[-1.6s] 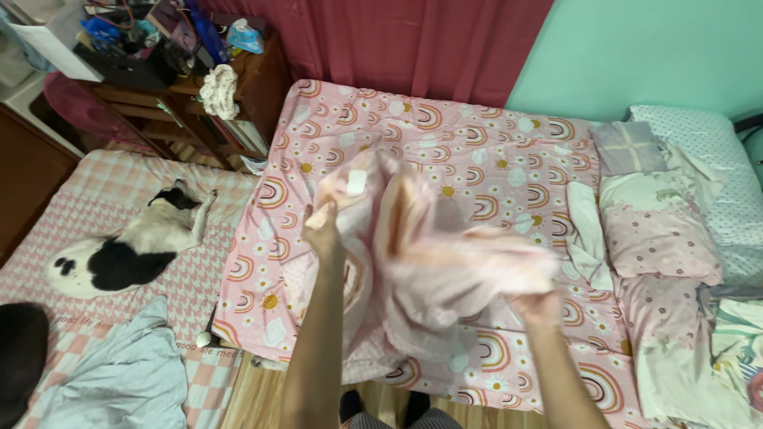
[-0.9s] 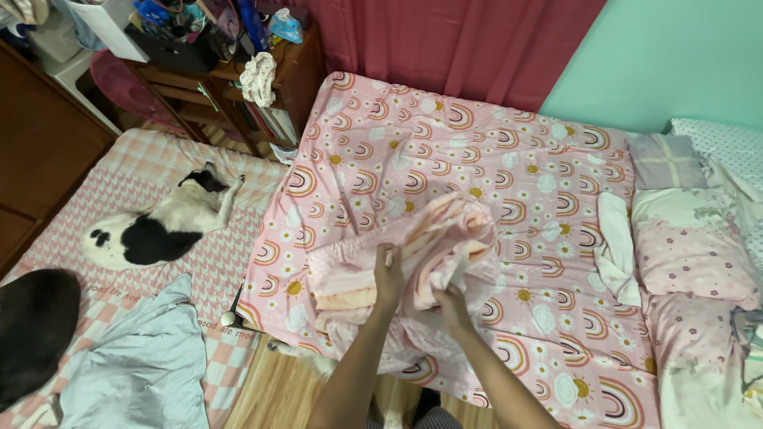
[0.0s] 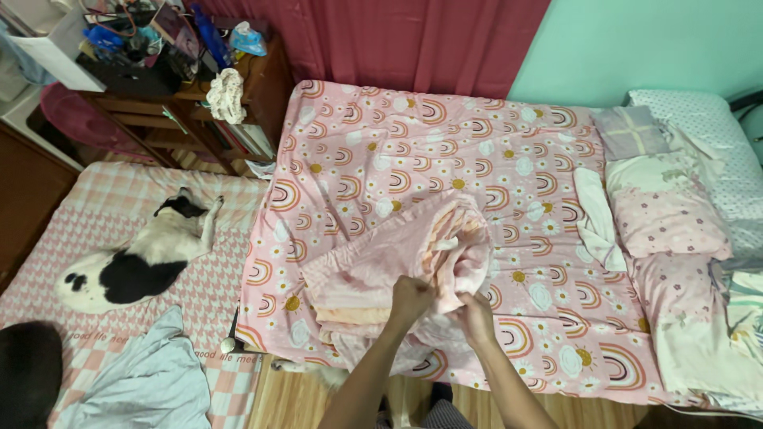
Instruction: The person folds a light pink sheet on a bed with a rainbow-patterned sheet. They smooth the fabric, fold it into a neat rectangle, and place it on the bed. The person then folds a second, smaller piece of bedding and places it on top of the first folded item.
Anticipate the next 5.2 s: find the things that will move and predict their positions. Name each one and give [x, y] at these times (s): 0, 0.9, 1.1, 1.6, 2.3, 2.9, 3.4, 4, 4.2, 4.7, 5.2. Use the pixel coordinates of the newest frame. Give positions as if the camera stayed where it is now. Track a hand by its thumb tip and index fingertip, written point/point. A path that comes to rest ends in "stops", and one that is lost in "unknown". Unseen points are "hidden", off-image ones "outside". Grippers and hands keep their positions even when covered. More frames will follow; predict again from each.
light pink checkered blanket: [405, 265] [404, 265] [403, 264] [405, 277] [406, 287] [480, 207] [484, 154] [504, 53] outside [439, 216] [441, 263]
left hand: [434, 287]/[431, 289] [421, 301]/[416, 289] [417, 312]/[401, 283] [370, 304]/[361, 307] [347, 309]/[339, 311] [368, 219]/[369, 222] [365, 119]/[369, 115] outside outside [359, 289]/[365, 284] [368, 369]/[366, 369]
right hand: [459, 294]/[451, 288] [431, 319]/[425, 289] [413, 323]/[405, 292] [488, 261]/[490, 258] [465, 227]/[468, 224] [630, 110]/[617, 113] [693, 50]/[674, 49] outside outside [555, 280]/[551, 274] [543, 365]/[532, 363]

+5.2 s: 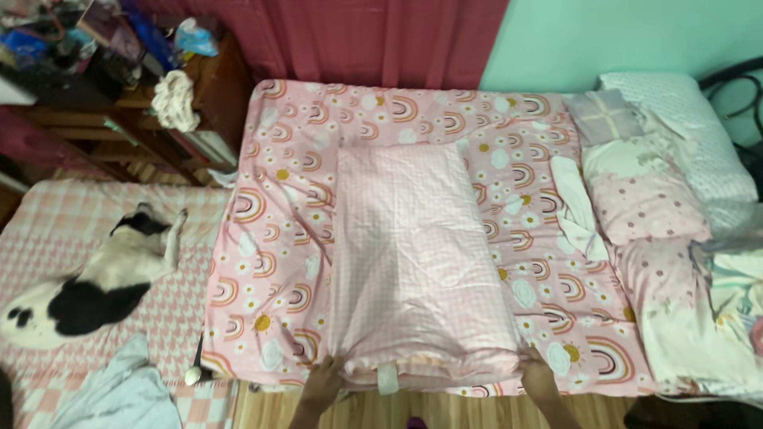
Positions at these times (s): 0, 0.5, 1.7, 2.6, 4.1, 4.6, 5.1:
light pink checkered blanket: [417, 262] [417, 259] [405, 247] [395, 248] [401, 210] [383, 233] [382, 237]
left hand: [344, 379]/[341, 379] [337, 394]/[337, 384] [350, 296]/[356, 282] [343, 307]/[358, 294] [362, 284]/[363, 283] [300, 286]/[302, 292] [291, 292]/[287, 290]
right hand: [522, 362]/[512, 361] [522, 417]/[514, 406] [438, 354]/[430, 360] [390, 380]/[388, 374] [434, 283]/[422, 287] [447, 294]/[469, 302] [458, 313]/[465, 330]

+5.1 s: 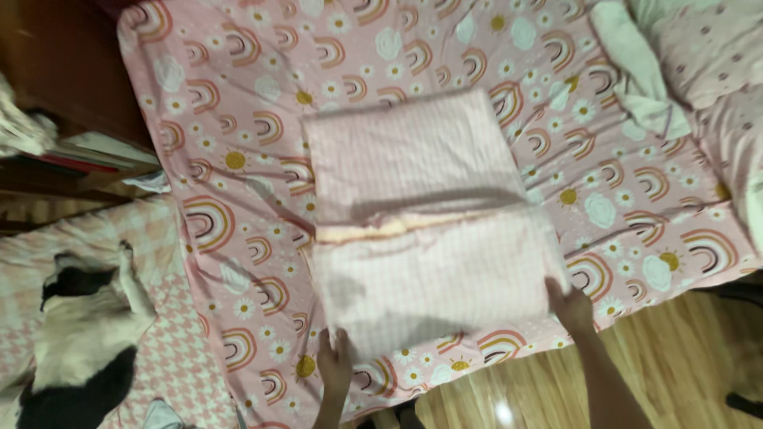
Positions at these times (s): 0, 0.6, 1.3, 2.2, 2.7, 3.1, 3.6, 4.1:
light pink checkered blanket: [429, 226] [451, 292] [424, 213] [415, 223] [431, 257] [533, 223] [632, 175] [613, 151]
left hand: [342, 334]/[334, 327] [358, 327]/[366, 330] [395, 243]/[371, 210] [332, 257]/[330, 252] [406, 336]/[413, 333] [537, 352]/[526, 319] [722, 325]/[713, 298] [588, 269]/[588, 258]
right hand: [545, 277]/[555, 289] [574, 300]/[569, 292] [436, 222]/[453, 187] [496, 230]/[463, 238] [495, 279]/[479, 264] [626, 249]/[606, 239] [755, 171]/[734, 168] [600, 221]/[606, 196]

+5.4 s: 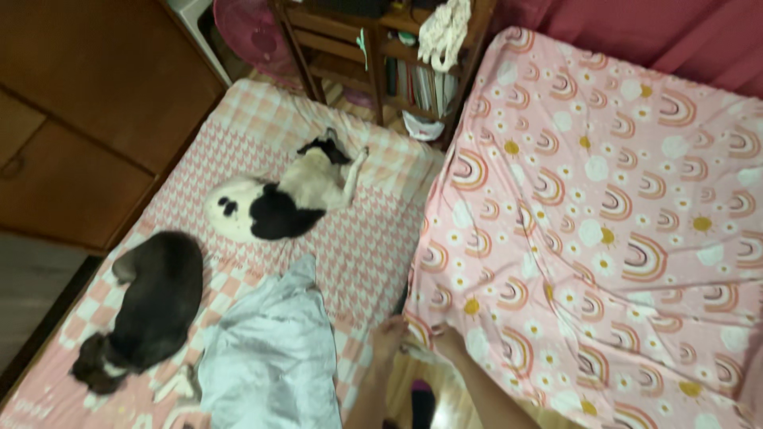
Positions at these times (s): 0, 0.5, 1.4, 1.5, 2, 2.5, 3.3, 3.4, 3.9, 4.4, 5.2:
pink rainbow-patterned fitted sheet: [608, 238] [600, 241] [610, 250] [608, 252] [628, 258] [633, 256] [679, 268] [678, 269] [626, 262] [599, 224] [619, 198]
left hand: [405, 316]/[407, 312] [399, 292]/[401, 289] [404, 307]/[400, 302] [410, 307]/[406, 299] [421, 317]/[419, 307] [435, 307]/[428, 298] [505, 370]/[513, 352] [505, 369]/[512, 348] [472, 239]/[469, 244] [450, 172]/[448, 182] [475, 211]/[480, 212]
right hand: [424, 331]/[430, 320] [390, 317]/[395, 303] [433, 317]/[442, 310] [442, 324]/[449, 317] [461, 336]/[465, 328] [487, 318]/[492, 309] [508, 277]/[513, 273] [509, 276]/[512, 274] [465, 292]/[465, 294] [441, 285]/[441, 282] [480, 170]/[490, 177]

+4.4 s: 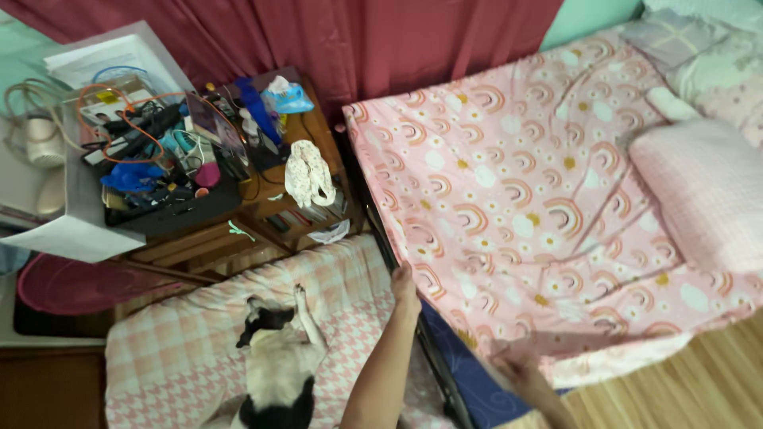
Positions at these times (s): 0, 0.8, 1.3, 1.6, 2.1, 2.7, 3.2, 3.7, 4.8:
pink rainbow-patterned fitted sheet: [536, 209] [531, 178] [521, 165] [518, 152] [508, 134] [507, 121] [545, 90] [567, 96] [596, 140]
left hand: [406, 259]/[410, 266] [458, 278]/[462, 274] [435, 236]/[438, 234] [402, 165]/[404, 164] [351, 132]/[351, 128] [352, 92]/[354, 92] [464, 117]/[472, 110] [511, 109]/[523, 94] [585, 218]/[601, 216]
right hand: [495, 363]/[490, 357] [433, 245]/[441, 241] [447, 243]/[451, 249] [454, 242]/[457, 243] [456, 221]/[456, 224] [469, 221]/[465, 225] [471, 132]/[490, 113] [503, 176]/[508, 177] [573, 253]/[567, 241]

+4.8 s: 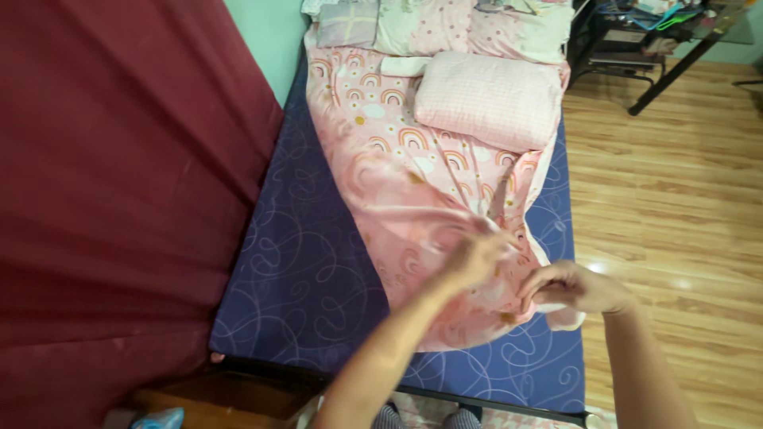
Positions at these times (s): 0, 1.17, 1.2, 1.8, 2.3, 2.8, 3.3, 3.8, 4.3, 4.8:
pink rainbow-patterned fitted sheet: [435, 191] [514, 226] [510, 228] [481, 218] [532, 195] [542, 179] [536, 173] [549, 140] [529, 111] [528, 44]
left hand: [505, 257]/[512, 245] [604, 334]/[582, 299] [604, 333]/[584, 299] [548, 277]/[543, 268] [598, 237]/[589, 226] [601, 223]/[596, 215] [649, 183]/[638, 168] [616, 131]/[611, 119] [569, 80]/[551, 78] [534, 7]/outside
right hand: [538, 300]/[523, 297] [589, 314]/[579, 309] [589, 316]/[579, 312] [572, 295]/[580, 284] [610, 257]/[608, 249] [627, 215]/[623, 211] [611, 168]/[611, 167] [610, 121]/[600, 122] [604, 77]/[597, 82] [547, 52]/[541, 58]

